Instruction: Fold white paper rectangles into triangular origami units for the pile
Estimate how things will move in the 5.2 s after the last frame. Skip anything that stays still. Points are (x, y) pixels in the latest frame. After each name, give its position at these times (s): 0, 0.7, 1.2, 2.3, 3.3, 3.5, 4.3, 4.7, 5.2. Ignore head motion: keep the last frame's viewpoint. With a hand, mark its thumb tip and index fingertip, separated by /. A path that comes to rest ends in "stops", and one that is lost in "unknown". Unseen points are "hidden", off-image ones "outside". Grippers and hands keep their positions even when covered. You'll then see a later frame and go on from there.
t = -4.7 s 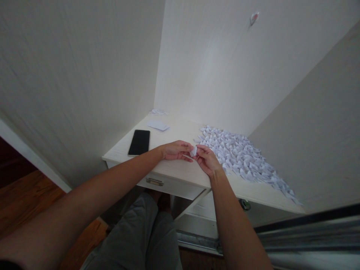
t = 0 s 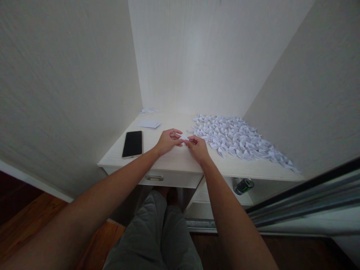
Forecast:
left hand: (186, 141)/(182, 134) (186, 142)/(178, 136) (186, 140)/(181, 137) (187, 141)/(186, 138) (186, 139)/(185, 139) (185, 139)/(185, 137) (184, 137)/(184, 136) (186, 138)/(184, 139) (187, 141)/(183, 145)

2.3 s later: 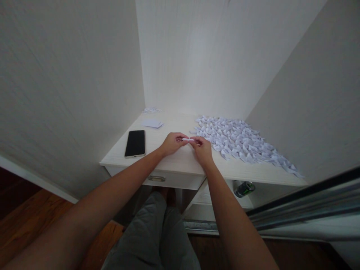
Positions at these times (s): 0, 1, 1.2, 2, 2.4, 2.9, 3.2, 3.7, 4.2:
left hand: (190, 142)/(189, 139) (189, 140)/(188, 140) (189, 140)/(188, 138) (188, 138)/(187, 137) (189, 139)/(187, 140) (190, 142)/(185, 146) (192, 143)/(185, 148) (191, 141)/(186, 148) (190, 137)/(188, 139)

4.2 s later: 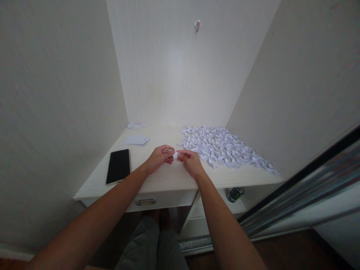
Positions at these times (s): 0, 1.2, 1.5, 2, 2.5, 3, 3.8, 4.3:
small folded white paper: (175, 155) (175, 154) (175, 154) (174, 155) (172, 153) (168, 152) stops
left hand: (177, 152)/(175, 153) (175, 152)/(174, 152) (174, 154)/(173, 152) (174, 154)/(172, 152) (175, 153)/(171, 152) (167, 152)/(169, 147) (172, 155)/(169, 153) (170, 152)/(164, 154)
right hand: (177, 155)/(176, 152) (175, 151)/(177, 154) (175, 153)/(176, 153) (173, 154)/(175, 154) (174, 153)/(172, 155) (167, 157)/(167, 149) (169, 156)/(164, 156) (169, 156)/(166, 152)

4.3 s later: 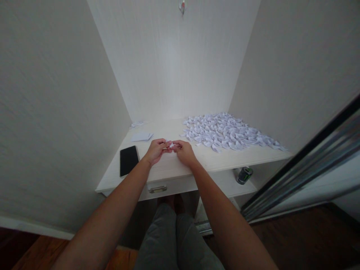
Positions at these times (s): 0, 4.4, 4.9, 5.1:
white paper sheet: (142, 137) (143, 135) (138, 124) (157, 125)
left hand: (172, 142)/(168, 145) (143, 140)/(144, 132) (142, 120)/(139, 122) (155, 123)/(152, 125)

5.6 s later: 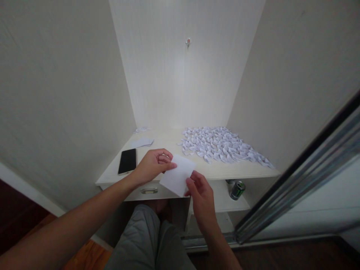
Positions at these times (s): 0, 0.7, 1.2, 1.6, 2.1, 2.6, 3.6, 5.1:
white paper sheet: (178, 175) (174, 154) (165, 131) (164, 135) (166, 131) (165, 132) (165, 134) (167, 138)
left hand: (178, 165)/(171, 160) (167, 157)/(172, 156) (164, 129)/(162, 134) (162, 133)/(159, 134) (162, 135)/(163, 132) (162, 130)/(161, 128) (163, 131)/(162, 130) (165, 136)/(164, 132)
right hand: (187, 179)/(186, 177) (178, 153)/(178, 154) (167, 131)/(167, 135) (171, 135)/(171, 130) (168, 133)/(168, 135) (166, 133)/(168, 135) (168, 131)/(170, 130) (166, 134)/(167, 137)

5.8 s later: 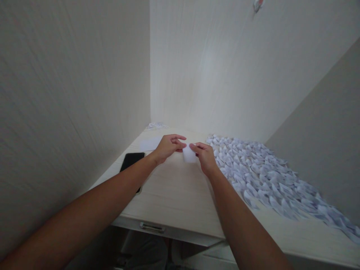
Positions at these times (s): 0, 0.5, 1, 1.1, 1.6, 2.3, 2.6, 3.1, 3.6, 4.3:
white paper sheet: (190, 152) (189, 152) (190, 150) (190, 149) (192, 147) (194, 148) (192, 140) (190, 138) (192, 139) (190, 142)
left hand: (188, 145)/(186, 140) (187, 148)/(187, 141) (189, 151)/(186, 143) (188, 152)/(186, 143) (187, 154)/(188, 144) (186, 152)/(194, 150) (188, 146)/(191, 143) (188, 143)/(189, 140) (190, 143)/(187, 144) (190, 140)/(187, 134)
right hand: (189, 143)/(190, 149) (191, 143)/(189, 144) (193, 141)/(191, 144) (193, 141)/(192, 143) (196, 139)/(196, 142) (198, 139)/(197, 143) (198, 140)/(198, 132) (190, 145)/(191, 142) (192, 142)/(192, 147) (191, 140)/(193, 145)

